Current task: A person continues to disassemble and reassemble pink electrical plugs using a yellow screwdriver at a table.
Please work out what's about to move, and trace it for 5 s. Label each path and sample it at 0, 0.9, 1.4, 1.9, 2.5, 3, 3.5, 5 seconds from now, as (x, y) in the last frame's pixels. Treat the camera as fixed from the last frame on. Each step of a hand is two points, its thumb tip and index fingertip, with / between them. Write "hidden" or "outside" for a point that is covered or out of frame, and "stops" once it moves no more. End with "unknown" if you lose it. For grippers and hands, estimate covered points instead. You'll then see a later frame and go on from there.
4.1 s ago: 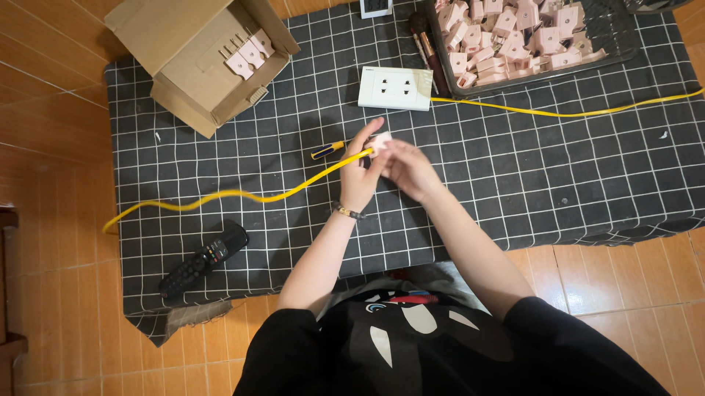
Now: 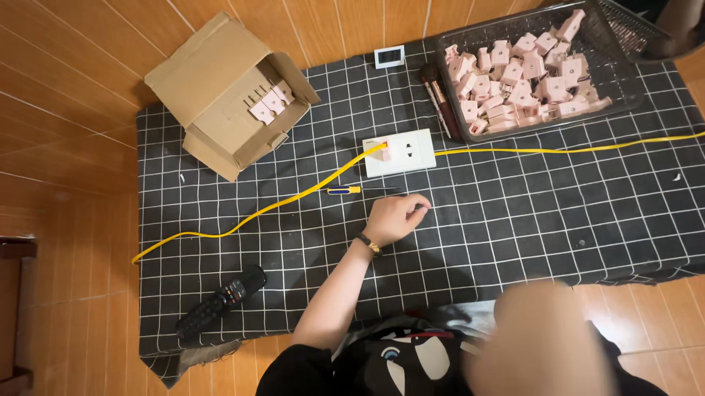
left hand: (423, 211)/(426, 207) (413, 193)/(430, 189) (408, 179)/(419, 198) (406, 175)/(418, 195) (407, 174)/(415, 196) (406, 174)/(411, 199) stops
right hand: outside (396, 208)/(403, 246) (396, 191)/(395, 238) (394, 193)/(394, 236) (394, 194)/(393, 236) (394, 193)/(394, 236) (393, 194)/(393, 237) (391, 198)/(391, 238)

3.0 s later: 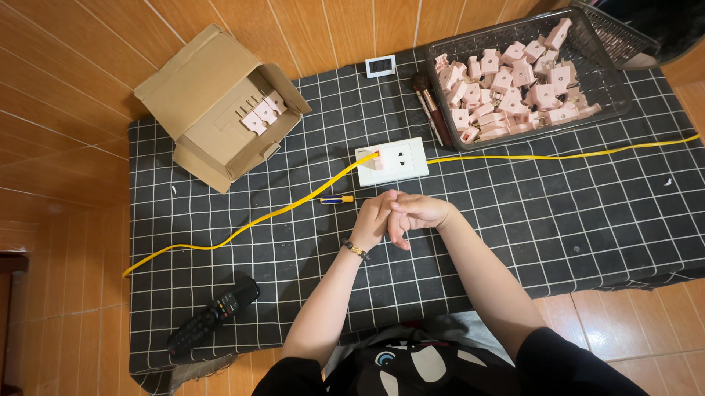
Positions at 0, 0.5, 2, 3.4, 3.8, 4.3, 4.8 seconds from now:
pink electrical plug: (376, 162) (376, 162) (376, 162) (376, 162) (376, 162) (380, 145) (401, 148)
yellow plug cable: (252, 223) (252, 223) (252, 223) (252, 223) (252, 223) (256, 221) (266, 213)
left hand: (397, 180)/(403, 205) (399, 180)/(400, 209) (397, 181)/(401, 209) (385, 181)/(392, 187) (372, 178)/(365, 166) (395, 139)/(390, 118) (416, 149)/(407, 132)
right hand: (386, 199)/(387, 243) (385, 201)/(386, 243) (383, 204)/(384, 245) (366, 212)/(378, 225) (388, 167)/(408, 138) (376, 166)/(400, 131) (382, 166)/(424, 122)

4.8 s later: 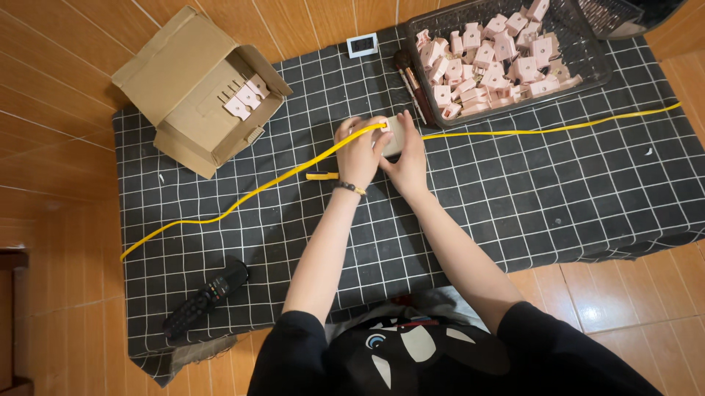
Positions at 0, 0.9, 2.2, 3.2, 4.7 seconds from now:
left hand: (398, 127)/(389, 110) (345, 159)/(341, 148) (230, 289)/(201, 293) (251, 271)/(204, 285) (246, 271)/(205, 284)
right hand: (366, 146)/(406, 99) (383, 135)/(397, 112) (383, 143)/(397, 119) (381, 144)/(386, 122) (381, 142)/(386, 120)

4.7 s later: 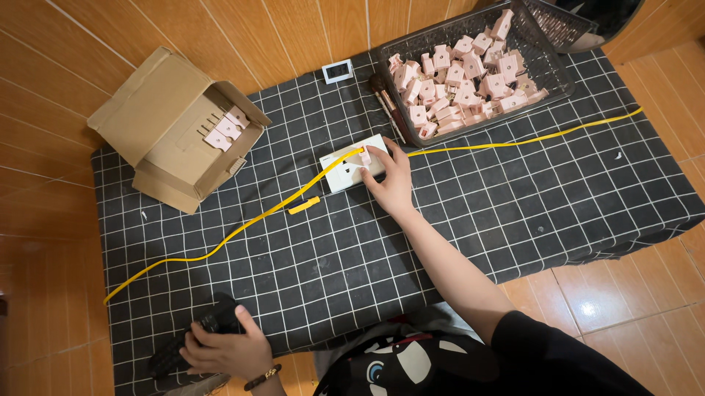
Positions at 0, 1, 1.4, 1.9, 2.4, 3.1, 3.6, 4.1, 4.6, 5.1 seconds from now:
left hand: (235, 307)/(193, 325) (225, 318)/(185, 334) (220, 325)/(187, 335) (216, 327)/(188, 340) (219, 325)/(184, 333) (217, 327)/(185, 339) (220, 328)/(181, 341) (434, 242)/(441, 214) (432, 232)/(429, 217) (368, 171)/(347, 154)
right hand: (362, 166)/(365, 144) (361, 165)/(364, 144) (361, 166)/(365, 144) (360, 165)/(365, 144) (361, 166)/(365, 144) (361, 166)/(365, 144) (360, 165)/(364, 143) (357, 165)/(362, 141) (359, 164)/(363, 142) (350, 178)/(366, 138)

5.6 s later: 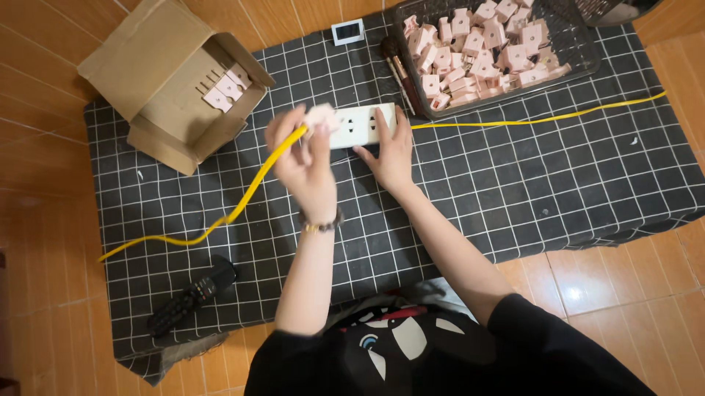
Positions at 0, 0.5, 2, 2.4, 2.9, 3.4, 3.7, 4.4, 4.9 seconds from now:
pink electrical plug: (321, 119) (346, 152) (372, 150) stops
yellow plug cable: (226, 219) (221, 232) (246, 227) stops
white power socket: (361, 125) (362, 97) stops
yellow screwdriver: (308, 171) (308, 171) (327, 184) (329, 183) (324, 180) (317, 177) stops
left hand: (324, 124)/(302, 109) (330, 168)/(331, 153) (332, 183)/(334, 176) (333, 183)/(336, 176) (322, 170)/(323, 173) (324, 177)/(322, 161) (310, 162)/(320, 169) (313, 162)/(320, 171) (322, 173)/(324, 163)
right hand: (352, 145)/(376, 102) (378, 140)/(374, 128) (362, 157)/(364, 144) (361, 158)/(364, 142) (360, 163)/(367, 142) (361, 159)/(371, 140) (363, 160)/(373, 143) stops

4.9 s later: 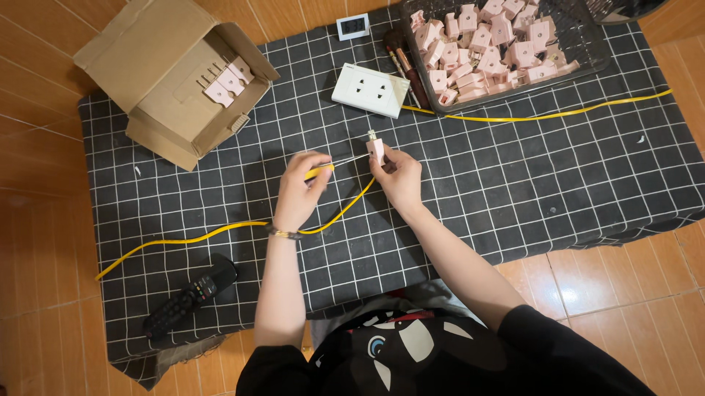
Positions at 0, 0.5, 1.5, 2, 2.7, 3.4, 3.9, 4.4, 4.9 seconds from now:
yellow screwdriver: (321, 171) (321, 170) (319, 168) (319, 169) (310, 165) (306, 173) stops
left hand: (328, 169)/(329, 159) (324, 168)/(329, 162) (324, 160)/(325, 155) (326, 167)/(328, 160) (317, 154)/(316, 150) (296, 313)/(300, 305) outside/(303, 386) (355, 390)/(388, 382) (375, 165)/(376, 143)
right hand: (370, 158)/(380, 141) (371, 157)/(381, 140) (367, 158)/(376, 139) (369, 156)/(377, 137) (369, 148)/(376, 130) (373, 147)/(376, 133) (375, 147)/(375, 137) (379, 146)/(372, 135) (377, 144)/(369, 132)

